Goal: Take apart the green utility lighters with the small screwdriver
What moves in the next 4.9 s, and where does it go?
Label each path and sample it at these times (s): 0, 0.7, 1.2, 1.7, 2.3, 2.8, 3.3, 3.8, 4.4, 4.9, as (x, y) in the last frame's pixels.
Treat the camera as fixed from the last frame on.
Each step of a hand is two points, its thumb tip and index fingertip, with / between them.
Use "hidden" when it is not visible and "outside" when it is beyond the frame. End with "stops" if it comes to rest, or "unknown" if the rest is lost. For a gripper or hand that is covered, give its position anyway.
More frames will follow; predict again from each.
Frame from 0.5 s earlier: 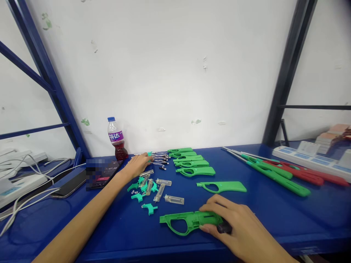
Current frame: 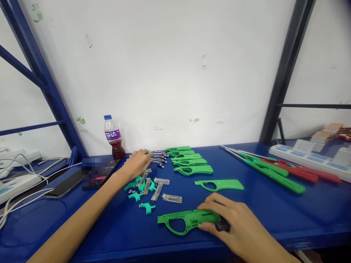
small screwdriver: (222, 226) (253, 185) (252, 186) (250, 204) (248, 203) (249, 201) (252, 204) (257, 201) (304, 188) (293, 184)
green lighter casing half: (190, 220) (217, 199) (217, 199) (211, 204) (213, 202) (213, 198) (214, 196) (203, 178) (200, 182) (200, 182)
green lighter casing half: (221, 185) (221, 184) (222, 183) (216, 198) (216, 196) (214, 193) (215, 192) (203, 175) (199, 178) (199, 178)
clear lighter fuel tank: (172, 198) (164, 180) stops
left hand: (156, 164)/(155, 158) (165, 189)/(165, 193) (185, 207)/(200, 199) (189, 205)/(195, 187) (189, 197)/(198, 194) (187, 194)/(194, 188) (187, 192)/(193, 189) (180, 179)/(182, 175) (187, 191)/(192, 194) (190, 194)/(194, 197)
right hand: (200, 224)/(196, 216) (234, 184)/(226, 181) (236, 183)/(226, 176) (235, 200)/(222, 191) (230, 199)/(221, 192) (231, 196)/(222, 191) (232, 195)/(223, 182) (240, 188)/(231, 185) (281, 176)/(285, 178) (276, 178)/(282, 183)

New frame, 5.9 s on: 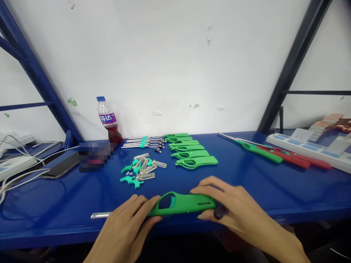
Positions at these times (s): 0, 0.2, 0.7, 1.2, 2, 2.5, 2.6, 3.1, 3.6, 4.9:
small screwdriver: (220, 212) (241, 174) (219, 169) (209, 174) (206, 176) (203, 168) (203, 168) (208, 171) (205, 175) (207, 172)
left hand: (158, 215)/(163, 200) (155, 210)/(159, 196) (152, 209)/(159, 195) (152, 209)/(158, 195) stops
right hand: (200, 210)/(194, 198) (214, 163)/(208, 186) (225, 145)/(205, 169) (212, 153)/(209, 170) (209, 160)/(200, 159) (196, 165)/(195, 145) (198, 166)/(198, 143) (203, 166)/(202, 158) (206, 168)/(202, 162) (209, 165)/(202, 156)

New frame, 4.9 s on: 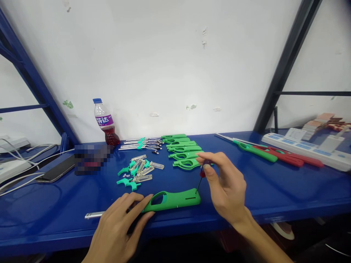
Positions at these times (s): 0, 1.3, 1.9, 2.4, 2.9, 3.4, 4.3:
right hand: (204, 165)/(197, 157) (199, 168)/(196, 162) (203, 168)/(198, 156) (198, 167)/(196, 157) (200, 167)/(198, 157) (203, 168)/(201, 160) (197, 171)/(196, 160)

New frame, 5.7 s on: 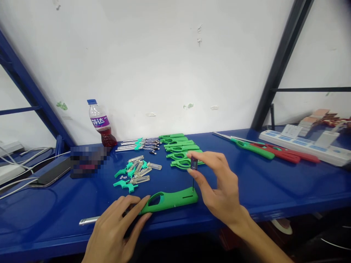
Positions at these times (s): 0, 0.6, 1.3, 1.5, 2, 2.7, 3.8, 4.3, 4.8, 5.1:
small screwdriver: (194, 168) (194, 167) (196, 166) (196, 164) (196, 165) (196, 165) (213, 159) (206, 187) (228, 190) (243, 195)
right hand: (193, 169)/(190, 155) (194, 169)/(192, 154) (194, 167)/(194, 152) (196, 166)/(193, 148) (197, 168)/(192, 150) (195, 168)/(192, 150) (209, 164)/(203, 152) (191, 184)/(193, 186) (189, 183)/(196, 196) (190, 185)/(195, 194)

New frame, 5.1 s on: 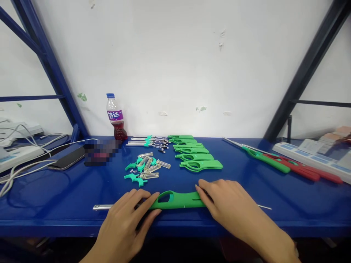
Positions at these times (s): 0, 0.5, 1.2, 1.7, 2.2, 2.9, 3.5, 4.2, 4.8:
small screwdriver: (257, 205) (269, 213) (264, 201) (262, 197) (257, 173) (194, 148) (221, 173) (214, 184) (243, 180)
green utility lighter: (175, 200) (175, 201) (175, 201) (176, 201) (172, 203) (170, 206) (177, 208) (177, 203) (177, 204)
left hand: (154, 207)/(160, 193) (154, 207)/(161, 193) (154, 207)/(161, 195) (154, 208)/(161, 195) (153, 209)/(160, 196) (151, 211)/(158, 199) (150, 216)/(161, 212) (154, 204)/(162, 204) (156, 201)/(163, 202)
right hand: (200, 187)/(203, 197) (209, 197)/(200, 192) (210, 196)/(198, 191) (205, 194)/(203, 196) (204, 181)/(197, 186) (153, 175)/(167, 172) (187, 215)/(186, 202) (167, 214)/(172, 203) (176, 186)/(181, 188)

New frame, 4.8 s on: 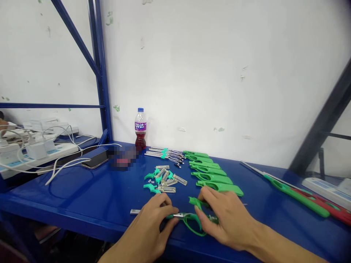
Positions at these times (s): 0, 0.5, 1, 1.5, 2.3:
small screwdriver: (271, 212) (305, 215) (279, 213) (283, 223) (288, 230)
green utility lighter: (196, 224) (206, 223) stops
green lighter casing half: (205, 206) (243, 210) (253, 214) (264, 217) (264, 217)
left hand: (175, 216)/(182, 219) (174, 215)/(189, 209) (185, 208)/(191, 219) (179, 205)/(188, 213) (192, 205)/(198, 218)
right hand: (198, 203)/(202, 206) (232, 213)/(228, 209) (222, 225)/(223, 225) (223, 223)/(219, 221) (223, 222)/(225, 226)

